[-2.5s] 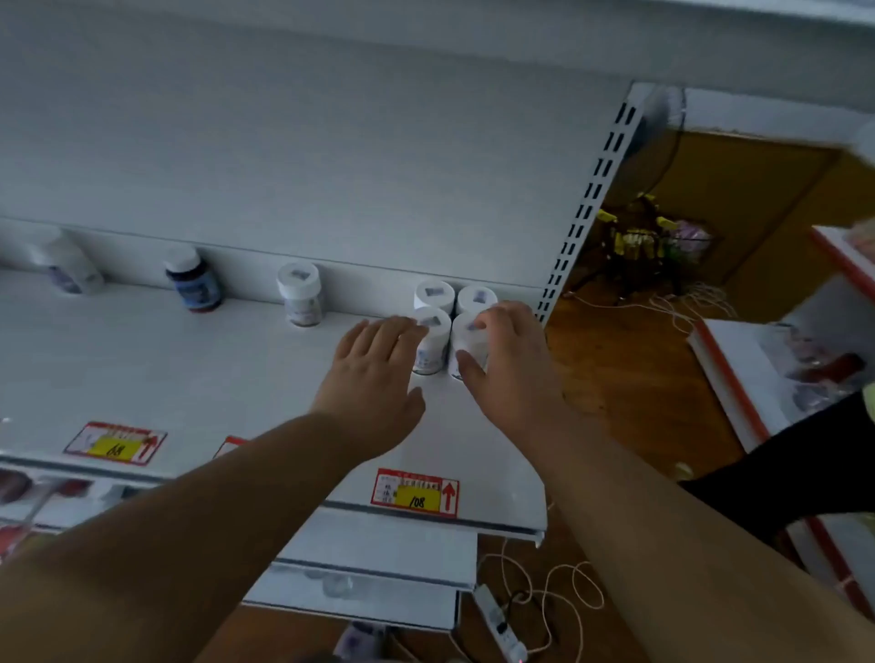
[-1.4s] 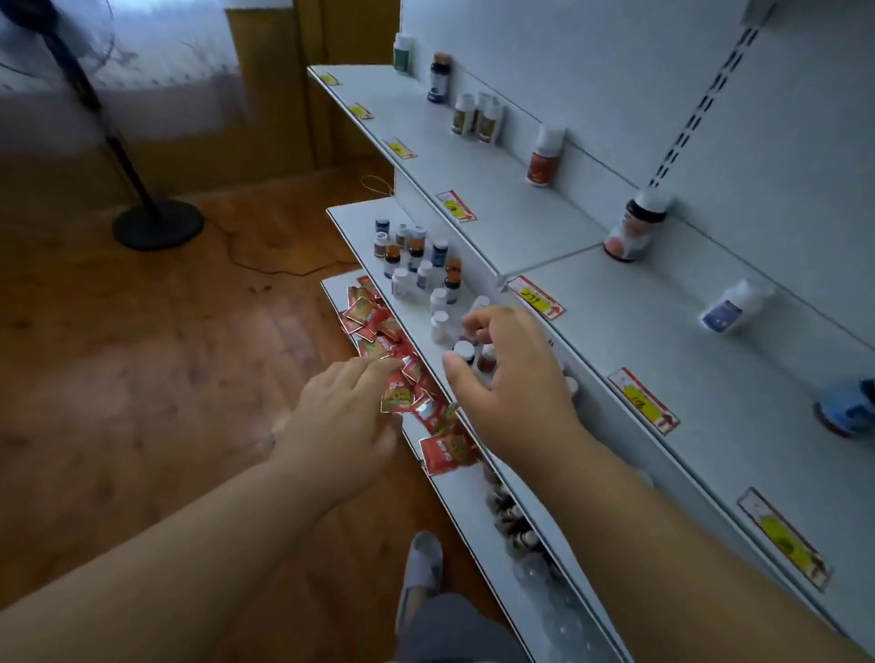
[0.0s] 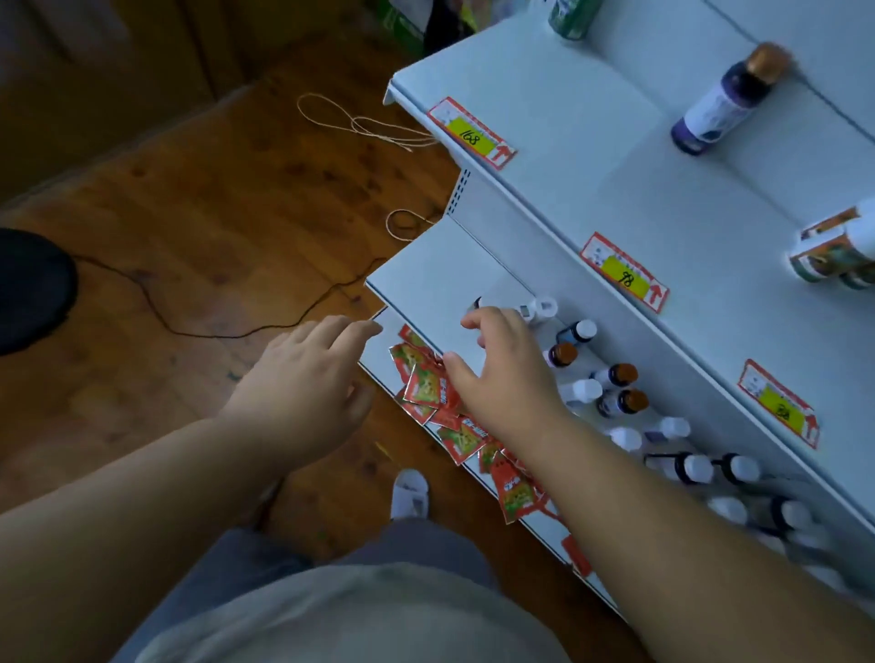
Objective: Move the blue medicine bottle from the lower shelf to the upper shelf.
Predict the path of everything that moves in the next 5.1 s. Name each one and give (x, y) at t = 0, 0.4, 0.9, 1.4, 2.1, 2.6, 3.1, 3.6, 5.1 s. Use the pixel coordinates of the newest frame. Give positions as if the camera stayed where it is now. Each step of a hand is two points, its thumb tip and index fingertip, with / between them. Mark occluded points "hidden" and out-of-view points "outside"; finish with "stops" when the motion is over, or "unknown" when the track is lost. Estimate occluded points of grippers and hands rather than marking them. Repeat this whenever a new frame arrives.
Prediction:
blue-label medicine bottle with white cap: (479, 305) (479, 305) (470, 313) (354, 342) outside outside outside outside outside
left hand: (370, 381)/(373, 324) (399, 339)/(404, 304) (442, 323)/(440, 293) (302, 380)/(331, 309) unknown
right hand: (447, 348)/(461, 318) (456, 316)/(479, 300) (464, 313)/(476, 295) (343, 312)/(372, 311) unknown

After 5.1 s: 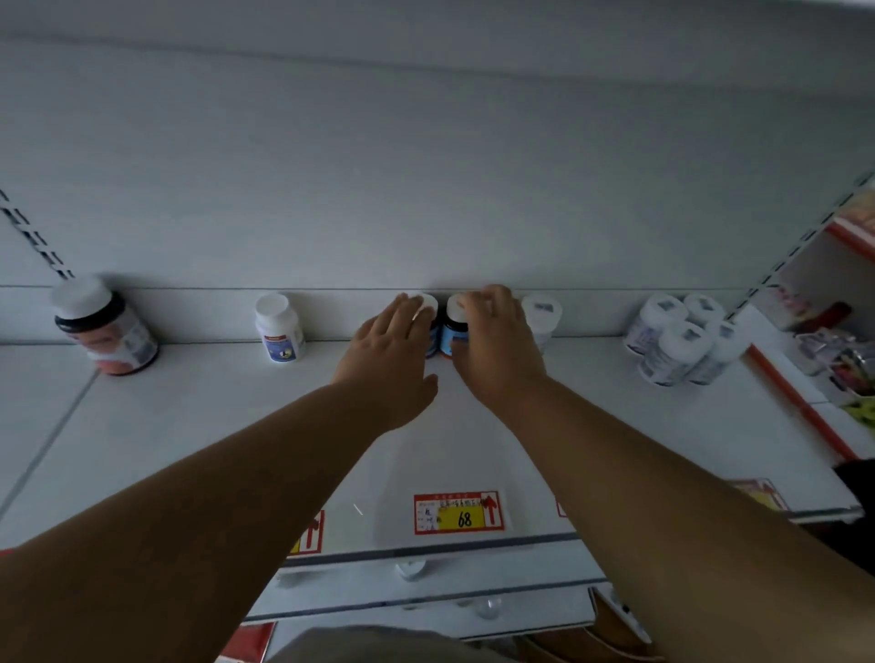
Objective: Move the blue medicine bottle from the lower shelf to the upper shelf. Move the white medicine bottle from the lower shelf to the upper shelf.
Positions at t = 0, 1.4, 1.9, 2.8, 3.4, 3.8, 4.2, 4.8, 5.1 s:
left hand: (440, 371)/(426, 298) outside outside outside outside unknown
right hand: (461, 342)/(464, 308) outside outside outside outside unknown

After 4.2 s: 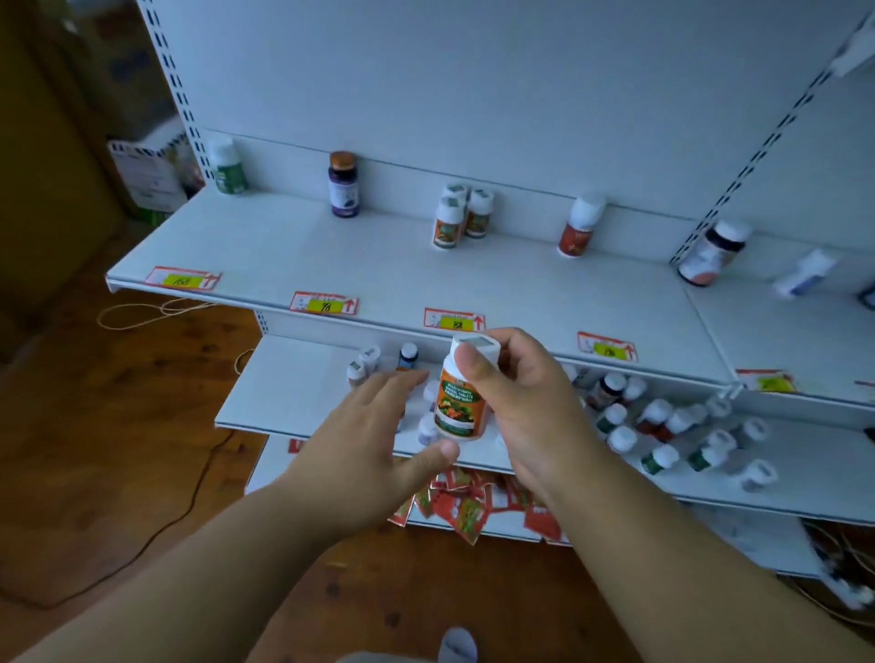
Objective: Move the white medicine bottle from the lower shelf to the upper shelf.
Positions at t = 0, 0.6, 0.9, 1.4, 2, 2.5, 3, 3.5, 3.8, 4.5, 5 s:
white medicine bottle with orange-green label: (465, 387) (488, 238) (482, 234) (475, 226) stops
white medicine bottle with orange-green label: (357, 375) (357, 375) (357, 375) (357, 375) (357, 375) (357, 375) (354, 373) (356, 374) (296, 430) (229, 466) (484, 343)
left hand: (457, 442)/(433, 364) (472, 267)/(460, 222) (461, 245)/(456, 189) (458, 251)/(453, 196) (327, 383)/(311, 321) (225, 435)/(219, 387) (301, 407)/(290, 380) (303, 412)/(293, 386) (277, 450)/(261, 404) (133, 557)/(208, 431) (480, 419)/(469, 341)
right hand: (451, 340)/(458, 342) (482, 215)/(489, 203) (480, 215)/(484, 205) (467, 218)/(481, 195) (331, 327)/(336, 299) (258, 403)/(275, 382) (340, 378)/(347, 365) (348, 368)/(358, 362) (290, 412)/(304, 415) (185, 411)/(220, 426) (476, 310)/(492, 309)

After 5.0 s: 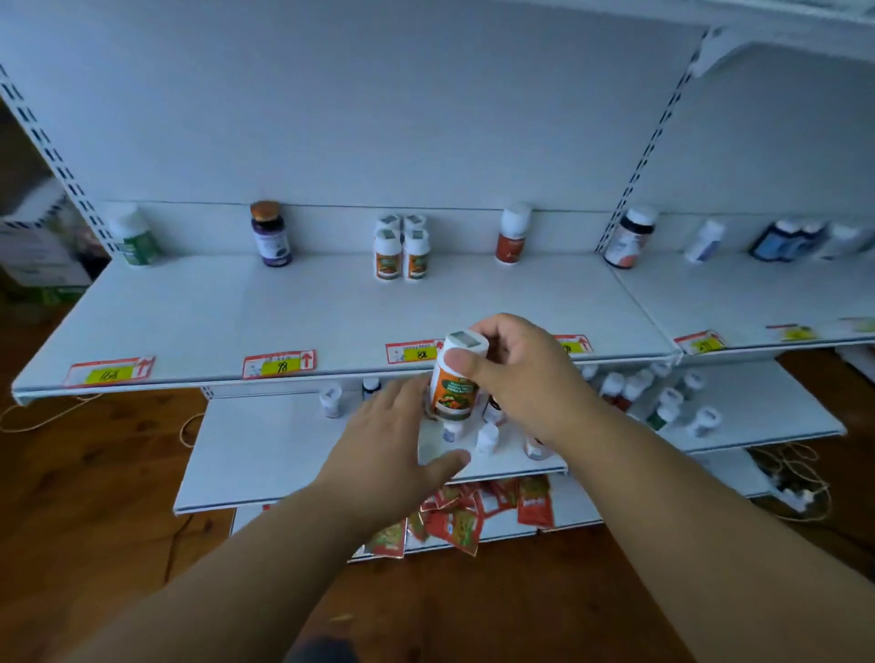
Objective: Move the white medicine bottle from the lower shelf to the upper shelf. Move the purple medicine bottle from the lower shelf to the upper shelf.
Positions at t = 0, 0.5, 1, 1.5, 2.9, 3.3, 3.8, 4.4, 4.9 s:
white medicine bottle with orange-green label: (457, 376) (391, 275) (392, 271) (399, 267) stops
purple medicine bottle with copper cap: (369, 452) (369, 452) (369, 452) (369, 452) (360, 463) (299, 539) (245, 479) (286, 270) (290, 228)
left hand: (473, 455)/(442, 378) (396, 310)/(374, 274) (389, 304)/(372, 270) (390, 436)/(363, 378) (332, 496)/(321, 463) (244, 568)/(261, 528) (192, 547)/(235, 456) (274, 320)/(256, 281) (272, 265)/(264, 203)
right hand: (445, 349)/(459, 344) (382, 256)/(392, 254) (380, 268)/(401, 251) (392, 381)/(400, 352) (354, 454)/(362, 442) (294, 498)/(298, 496) (250, 421)/(244, 393) (266, 240)/(271, 222) (288, 219)/(289, 202)

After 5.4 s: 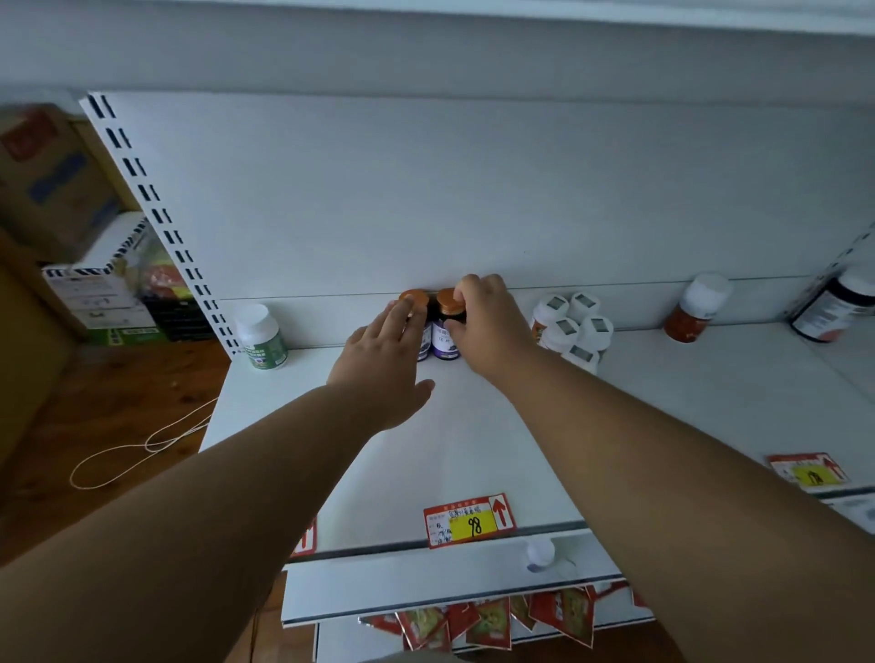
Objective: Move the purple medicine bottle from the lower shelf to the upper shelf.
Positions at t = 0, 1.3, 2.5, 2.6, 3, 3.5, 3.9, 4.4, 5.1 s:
purple medicine bottle with copper cap: (446, 325) hidden hidden hidden hidden (460, 300) stops
purple medicine bottle with copper cap: (486, 506) (486, 506) (472, 589) (469, 634) outside (469, 490) (417, 366) (418, 353) (417, 358)
left hand: (436, 376)/(419, 298) outside/(422, 621) (474, 643)/(438, 588) outside/(431, 622) outside (463, 591)/(406, 475) (435, 431)/(395, 370) (417, 408)/(397, 358) outside/(367, 564)
right hand: (453, 323)/(459, 300) (462, 631)/(467, 604) (467, 571)/(471, 566) (463, 606)/(466, 601) outside (447, 471)/(455, 446) (405, 363)/(414, 335) (407, 348)/(421, 330) (409, 602)/(423, 565)

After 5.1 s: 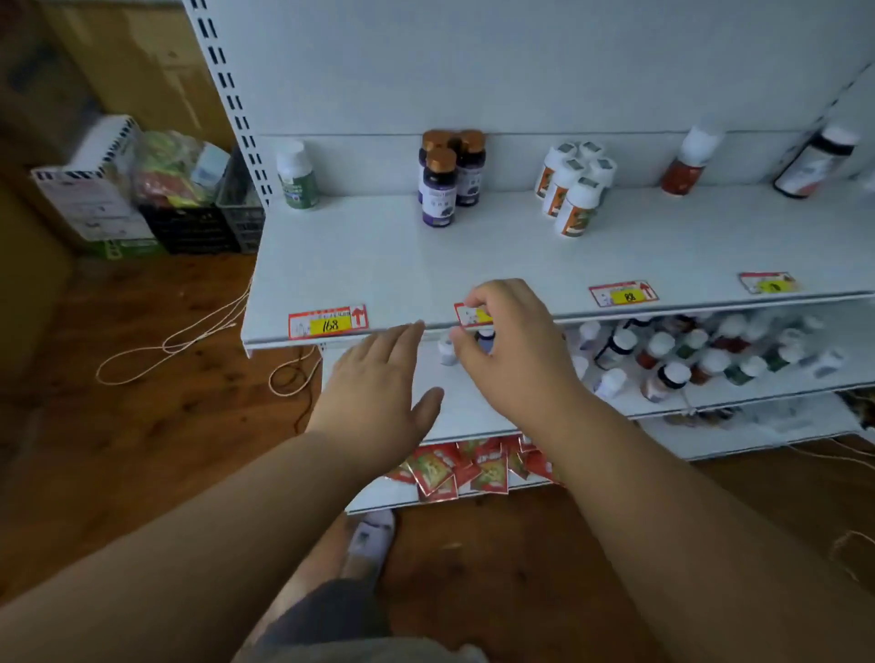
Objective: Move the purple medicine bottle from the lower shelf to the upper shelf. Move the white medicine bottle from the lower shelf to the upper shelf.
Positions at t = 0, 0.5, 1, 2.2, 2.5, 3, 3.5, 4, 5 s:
white medicine bottle with grey print: (447, 350) (447, 350) (447, 350) (483, 468) (647, 537) outside outside outside outside
left hand: (442, 380)/(419, 312) (417, 448)/(398, 390) (430, 412)/(416, 383) (469, 509)/(445, 446) (662, 598)/(629, 506) outside outside outside outside
right hand: (455, 327)/(464, 306) (435, 424)/(445, 399) (447, 385)/(456, 372) (472, 441)/(477, 433) (662, 494)/(660, 482) outside outside outside outside

